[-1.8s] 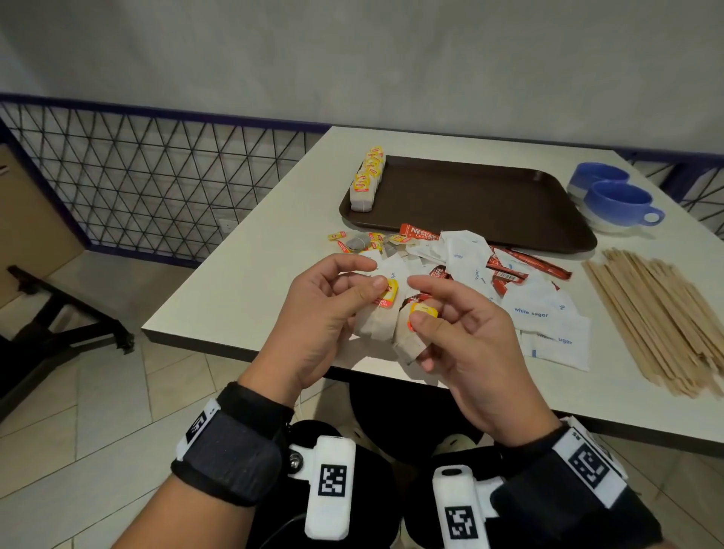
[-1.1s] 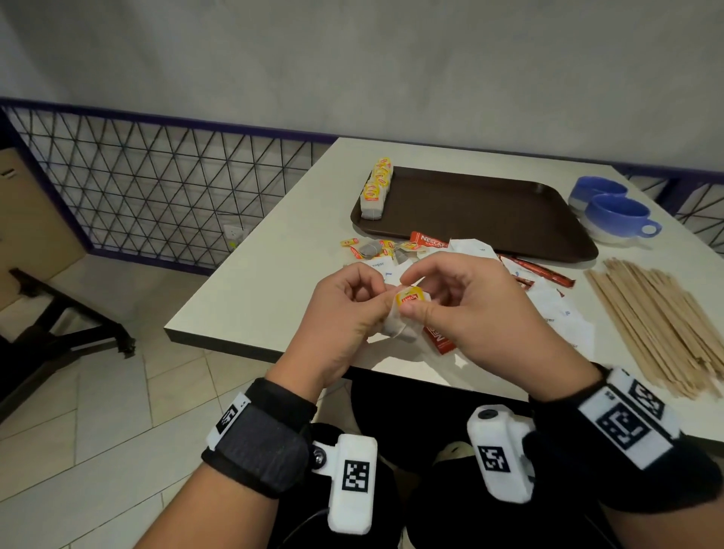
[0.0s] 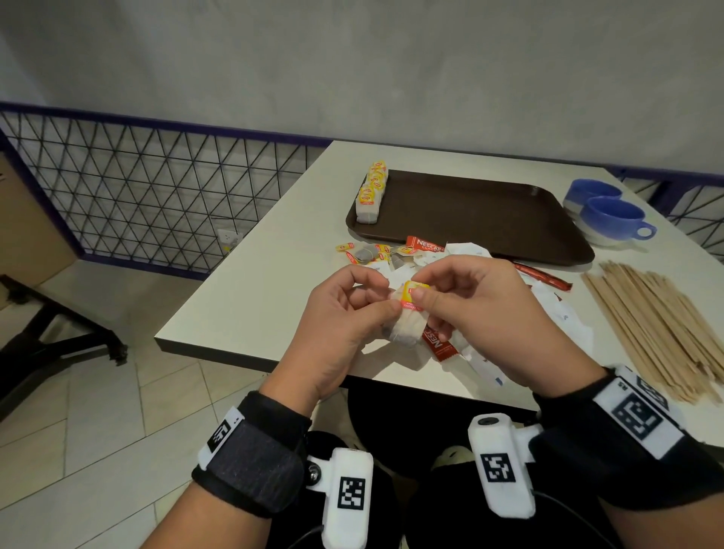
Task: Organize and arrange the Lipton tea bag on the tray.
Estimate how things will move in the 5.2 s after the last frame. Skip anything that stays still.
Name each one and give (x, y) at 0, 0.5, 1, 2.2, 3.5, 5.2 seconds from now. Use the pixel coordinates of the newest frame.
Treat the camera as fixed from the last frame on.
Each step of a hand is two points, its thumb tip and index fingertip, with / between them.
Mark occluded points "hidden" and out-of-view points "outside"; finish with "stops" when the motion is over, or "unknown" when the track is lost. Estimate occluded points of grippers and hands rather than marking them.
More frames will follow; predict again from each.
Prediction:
Lipton tea bags with yellow tags: (411, 315) (412, 299) (420, 295) hidden hidden (396, 173)
left hand: (396, 306)/(387, 290) (400, 307)/(400, 281) (409, 314)/(408, 288) unknown

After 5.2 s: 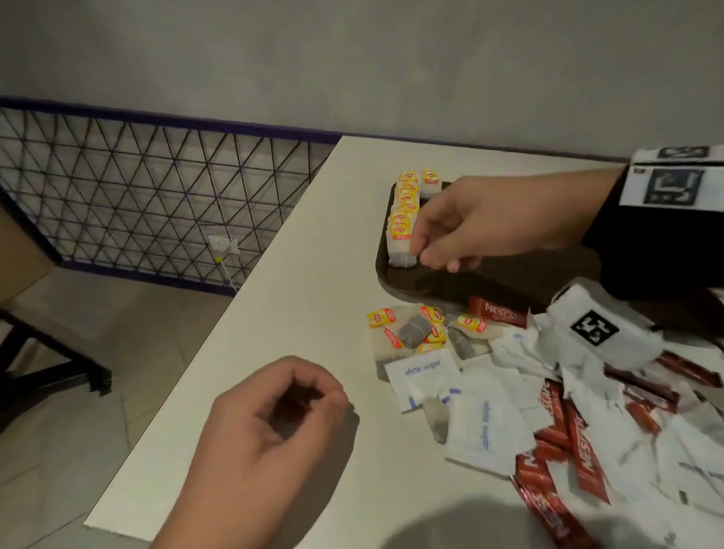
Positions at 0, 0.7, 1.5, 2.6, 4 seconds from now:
Lipton tea bags with yellow tags: (388, 329) (388, 329) (369, 343) (375, 345) (518, 492)
left hand: (343, 413)/(343, 398) (346, 399)/(355, 410) (350, 402)/(356, 414) (337, 390)/(348, 405) (492, 474)/(496, 483)
right hand: (422, 258)/(417, 257) (375, 345)/(389, 313) (382, 344)/(379, 331) (372, 346)/(374, 336) (562, 478)/(532, 437)

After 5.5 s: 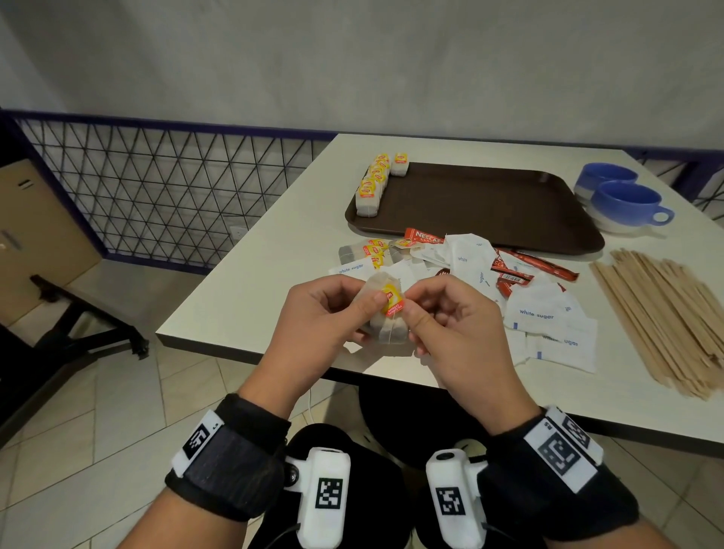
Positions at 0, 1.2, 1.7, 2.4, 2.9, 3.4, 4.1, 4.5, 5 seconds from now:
Lipton tea bags with yellow tags: (388, 310) (392, 313) (399, 320) (392, 307) (397, 305) (407, 312) (398, 308) (395, 316) (397, 325)
left hand: (377, 295)/(381, 299) (384, 309)/(387, 306) (390, 316)/(395, 313) (377, 302)/(380, 306) (368, 295)/(375, 303) (351, 280)/(362, 284) (363, 290)/(369, 298) (366, 312)/(363, 323) (379, 318)/(382, 317)
right hand: (401, 304)/(403, 299) (398, 301)/(394, 282) (415, 295)/(412, 300) (418, 286)/(415, 294) (413, 290)/(409, 274) (421, 302)/(411, 280) (407, 299)/(401, 300) (404, 296)/(393, 302) (403, 303)/(389, 305)

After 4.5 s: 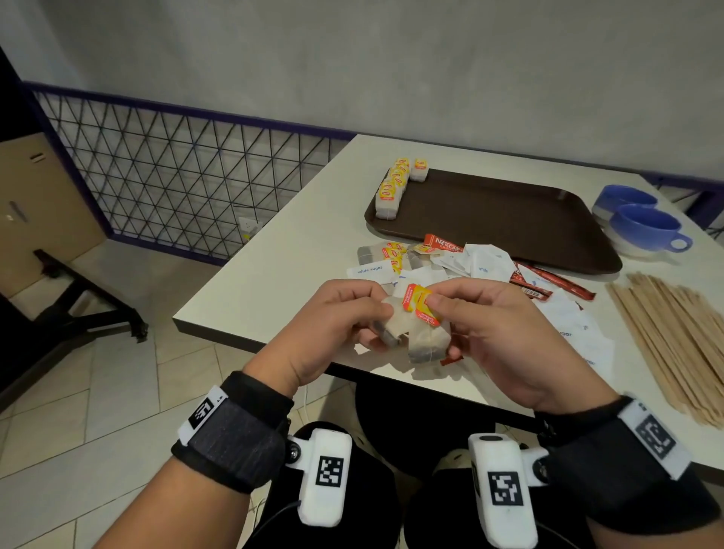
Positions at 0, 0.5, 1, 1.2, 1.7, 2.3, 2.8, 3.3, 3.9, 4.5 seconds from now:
Lipton tea bags with yellow tags: (419, 320) (420, 330) (427, 331) (429, 334) (438, 325) (408, 316) (402, 315) (408, 327) stops
left hand: (390, 314)/(386, 325) (403, 322)/(404, 320) (406, 323)/(407, 298) (406, 325)/(419, 299) (395, 314)/(404, 305) (391, 306)/(394, 293) (390, 308)/(394, 274) (393, 313)/(405, 292) (392, 308)/(406, 291) (394, 311)/(398, 283)
right hand: (428, 301)/(418, 306) (428, 309)/(413, 309) (429, 309)/(417, 292) (425, 310)/(414, 303) (448, 302)/(436, 290) (406, 298)/(412, 285) (403, 295)/(400, 285) (412, 298)/(402, 291) (416, 296)/(402, 285) (407, 297)/(400, 278)

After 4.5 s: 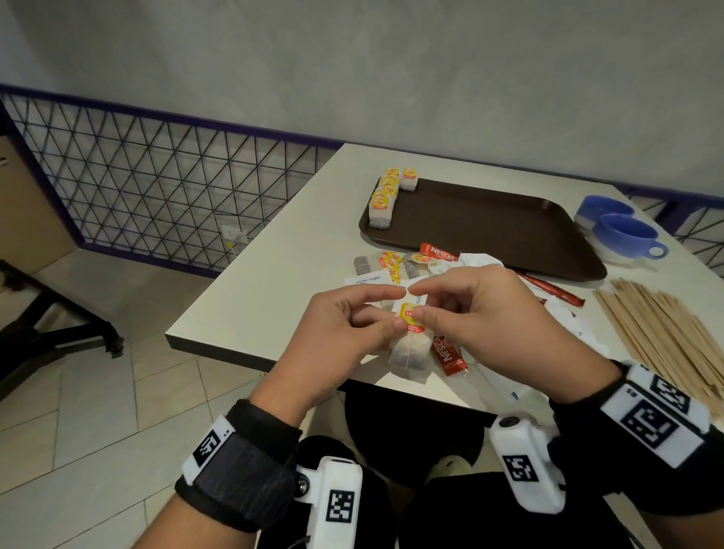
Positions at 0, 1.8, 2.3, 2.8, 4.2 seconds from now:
Lipton tea bags with yellow tags: (411, 336) hidden hidden (409, 185) (409, 185)
Lipton tea bags with yellow tags: (380, 263) (380, 263) (380, 263) (380, 263) (407, 300)

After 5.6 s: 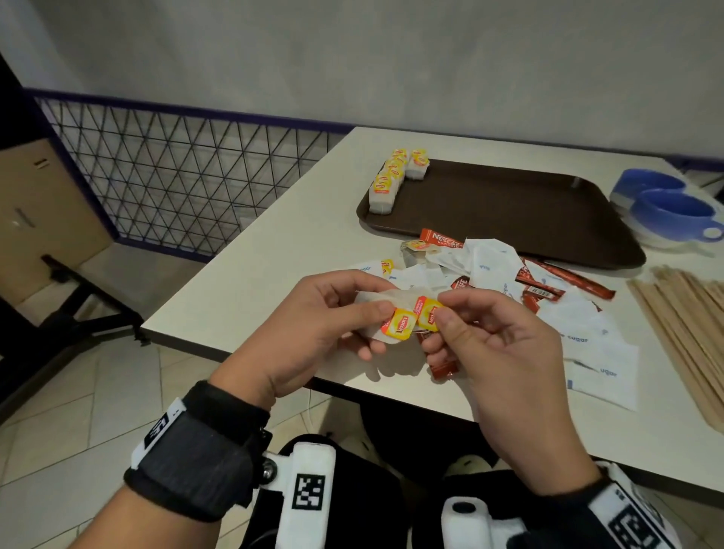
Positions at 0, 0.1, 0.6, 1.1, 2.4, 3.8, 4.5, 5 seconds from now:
Lipton tea bags with yellow tags: (399, 316) (401, 318) (402, 326) (402, 319) (384, 291) (385, 289) (432, 156) hidden
left hand: (387, 311)/(396, 298) (390, 313)/(398, 301) (393, 319)/(401, 315) (393, 315)/(401, 306) (355, 268)/(378, 274) (372, 294)/(374, 272) (322, 264)/(316, 253) unknown
right hand: (440, 315)/(438, 302) (443, 313)/(439, 300) (441, 314)/(440, 301) (430, 314)/(440, 286) (386, 279)/(390, 267) (388, 278)/(385, 280) (428, 135)/(432, 137) unknown

